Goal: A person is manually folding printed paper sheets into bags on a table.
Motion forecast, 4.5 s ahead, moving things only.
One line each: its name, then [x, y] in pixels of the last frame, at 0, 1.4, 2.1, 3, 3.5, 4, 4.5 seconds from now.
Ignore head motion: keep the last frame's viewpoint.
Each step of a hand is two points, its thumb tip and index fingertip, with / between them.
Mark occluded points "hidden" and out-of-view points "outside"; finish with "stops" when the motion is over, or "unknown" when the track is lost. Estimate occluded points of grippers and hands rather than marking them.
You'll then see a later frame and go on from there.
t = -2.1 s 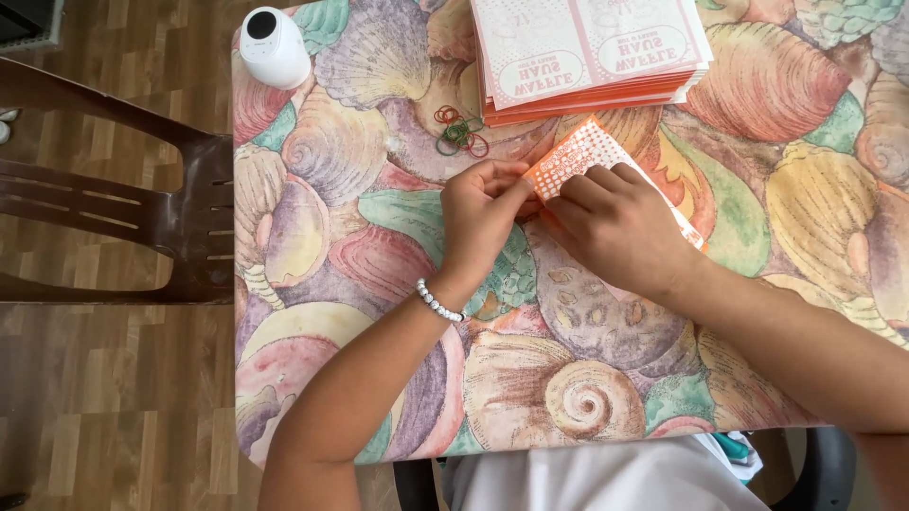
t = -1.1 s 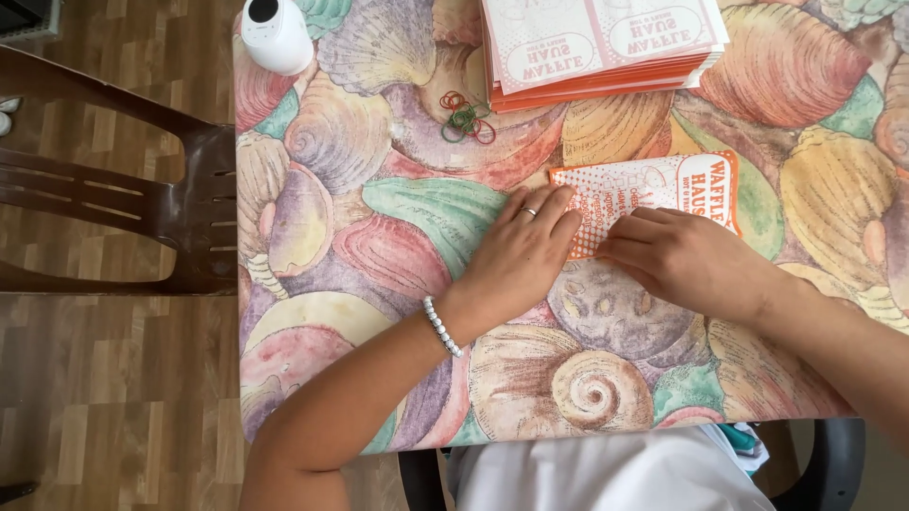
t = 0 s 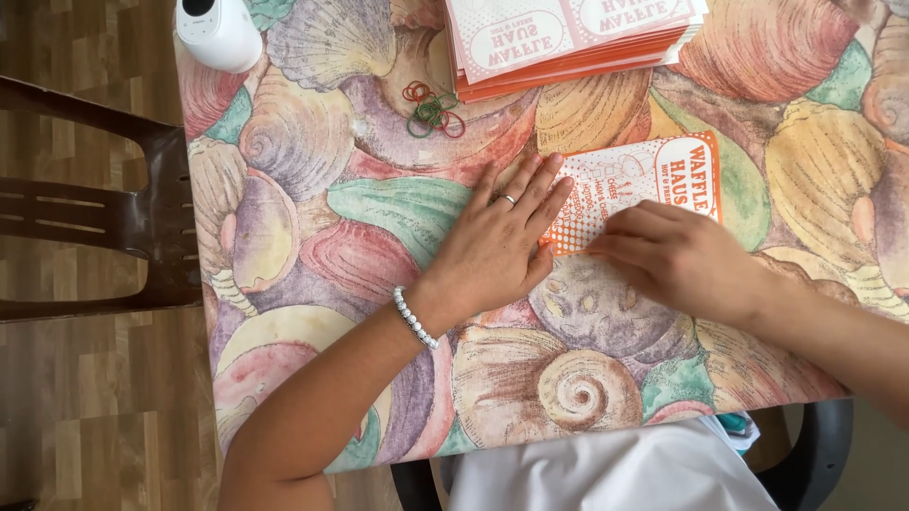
folded orange Waffle Haus paper bag: [629, 194] [622, 195] [619, 200] [623, 205] [678, 232] [825, 123] outside
left hand: [555, 245]/[571, 179] [564, 248]/[577, 176] [562, 254]/[565, 184] [546, 197]/[540, 170] [628, 191]/[616, 186] [563, 129]/[564, 134] [502, 83]/[498, 62]
right hand: [606, 262]/[591, 246] [649, 156]/[636, 143] [693, 256]/[674, 242] [690, 171]/[674, 156] [656, 184]/[678, 192] outside outside

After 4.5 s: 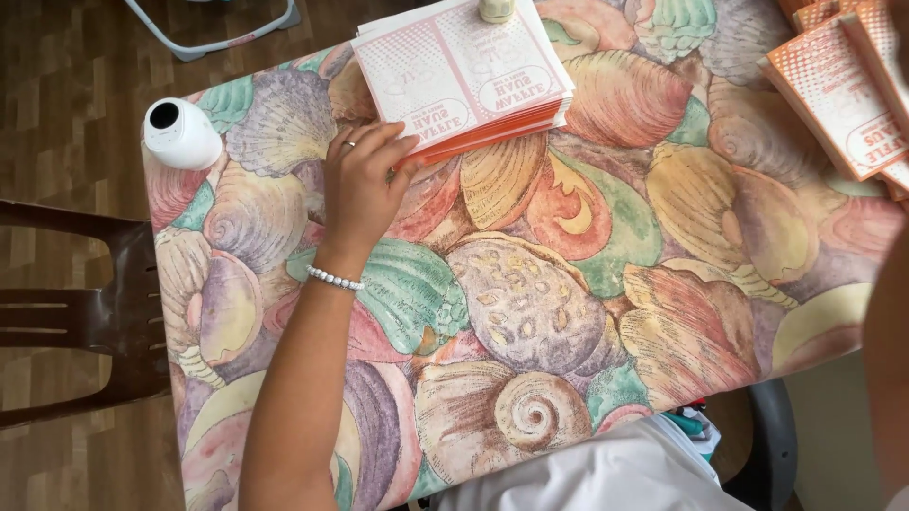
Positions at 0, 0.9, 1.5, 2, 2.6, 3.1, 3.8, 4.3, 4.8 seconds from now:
white printed Waffle Haus paper sheet: [462, 68] [428, 74] [433, 82] [436, 85] [438, 93] [438, 92] [433, 85] [415, 111] [398, 113]
left hand: [421, 157]/[416, 141] [401, 140]/[386, 123] [409, 136]/[386, 133] [410, 143]/[398, 134] [410, 142]/[405, 145] [403, 141]/[405, 141] [407, 143]/[404, 138] [311, 109]/[343, 99] [362, 124]/[361, 133]
right hand: [807, 39]/[827, 26] [441, 130]/[444, 126] [436, 127]/[453, 123] [437, 125]/[449, 127] [444, 111]/[453, 118] [435, 144]/[448, 125] [449, 94]/[431, 57] unknown

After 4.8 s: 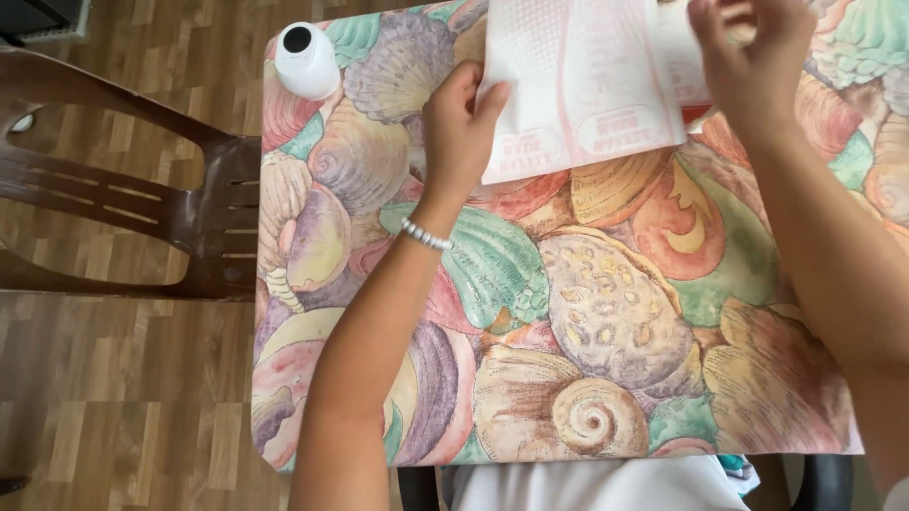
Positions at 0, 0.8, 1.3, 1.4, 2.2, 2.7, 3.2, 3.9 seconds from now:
white printed Waffle Haus paper sheet: [579, 82] [631, 143] [631, 160] [629, 159] [625, 153] [626, 149] [633, 152] [659, 290]
left hand: [507, 85]/[500, 93] [523, 161]/[528, 153] [517, 169]/[521, 168] [517, 169]/[525, 154] [520, 167]/[524, 137] [522, 167]/[530, 150] [528, 169]/[532, 154] [545, 272]/[537, 234]
right hand: [696, 21]/outside [691, 162]/[707, 128] [696, 168]/[733, 119] [697, 166]/[730, 131] [699, 167]/[733, 112] [692, 165]/[711, 153] [702, 156]/[791, 65] [619, 186]/[617, 187]

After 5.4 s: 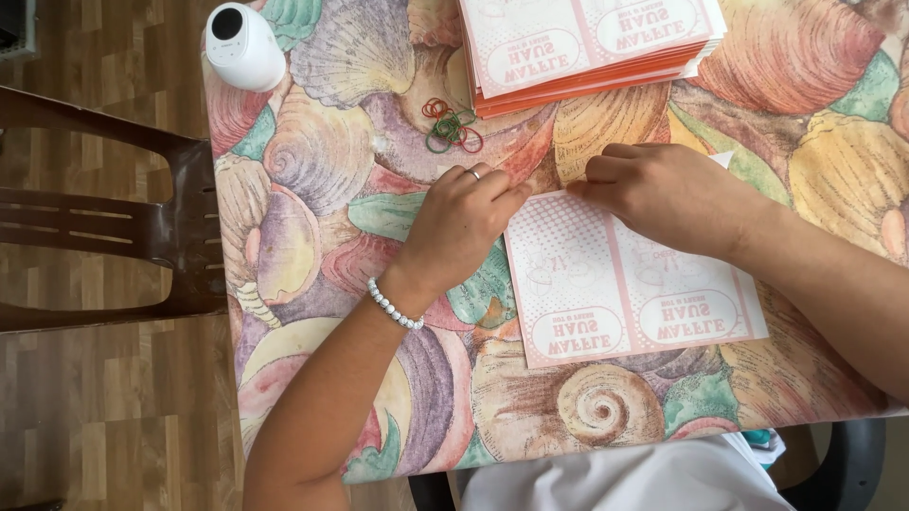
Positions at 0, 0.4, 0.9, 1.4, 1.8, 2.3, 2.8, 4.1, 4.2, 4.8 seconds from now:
left hand: [502, 196]/[523, 194] [524, 201]/[516, 215] [516, 199]/[502, 232] [516, 203]/[507, 229] [491, 209]/[489, 225] [535, 235]/[551, 198] [545, 229]/[560, 195] [572, 226]/[627, 187] [572, 228]/[623, 190] [600, 218]/[628, 183]
right hand: [604, 196]/[577, 192] [600, 205]/[575, 199] [597, 205]/[561, 196] [599, 202]/[553, 197] [598, 201]/[553, 195] [612, 198]/[616, 202] [634, 197]/[633, 198] [706, 187]/[673, 178] [711, 189]/[671, 181] [722, 186]/[707, 185]

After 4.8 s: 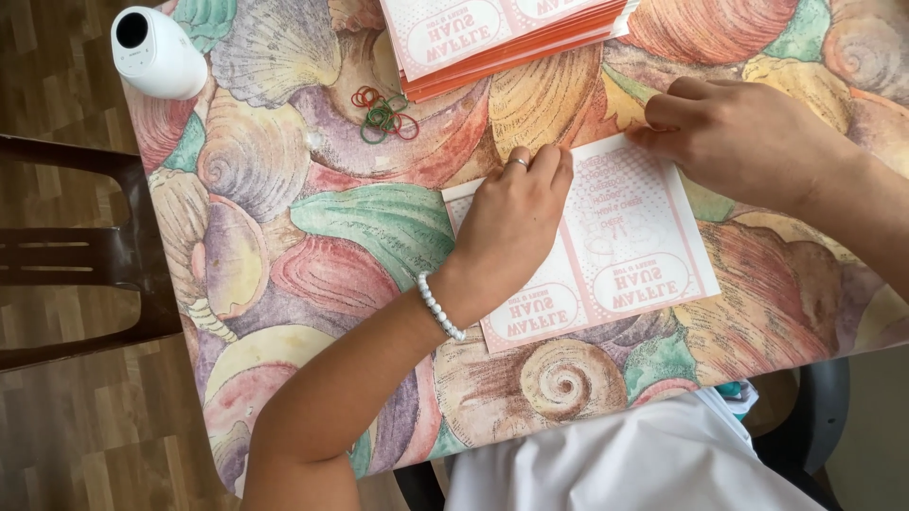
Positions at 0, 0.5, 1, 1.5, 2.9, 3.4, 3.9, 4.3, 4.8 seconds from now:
white printed Waffle Haus paper sheet: [572, 241] [571, 239] [571, 239] [570, 239] [617, 116] [579, 149] [594, 229] [551, 243] [553, 238]
left hand: [543, 189]/[566, 148] [568, 186]/[573, 168] [568, 179]/[587, 149] [568, 172]/[597, 142] [499, 140]/[497, 156] [491, 149]/[491, 164] [428, 248]/[458, 195] [460, 223]/[439, 185] [463, 224]/[439, 181]
right hand: [663, 141]/[649, 141] [646, 147]/[631, 128] [669, 133]/[662, 148] [651, 137]/[640, 140] outside [440, 123]/outside [458, 90]/[462, 83] [450, 157]/[442, 146] [452, 161]/[447, 151]

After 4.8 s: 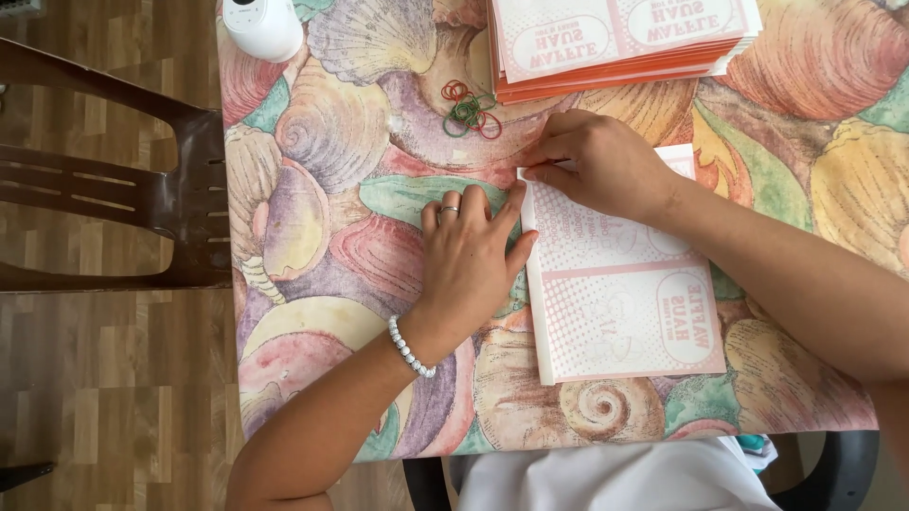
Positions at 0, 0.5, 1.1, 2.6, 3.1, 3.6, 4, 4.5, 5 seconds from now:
left hand: [535, 235]/[519, 190] [533, 235]/[513, 172] [532, 237]/[516, 183] [542, 242]/[550, 181] [542, 223]/[567, 172] [554, 223]/[566, 179] [565, 214]/[594, 174] [585, 214]/[604, 170] [582, 205]/[622, 170]
right hand: [532, 173]/[528, 162] [540, 184]/[542, 188] [568, 190]/[575, 196] [609, 192]/[586, 180] [653, 190]/[632, 180] [661, 186]/[636, 177] [670, 184]/[656, 188] [694, 176]/[679, 177] [687, 177]/[672, 183]

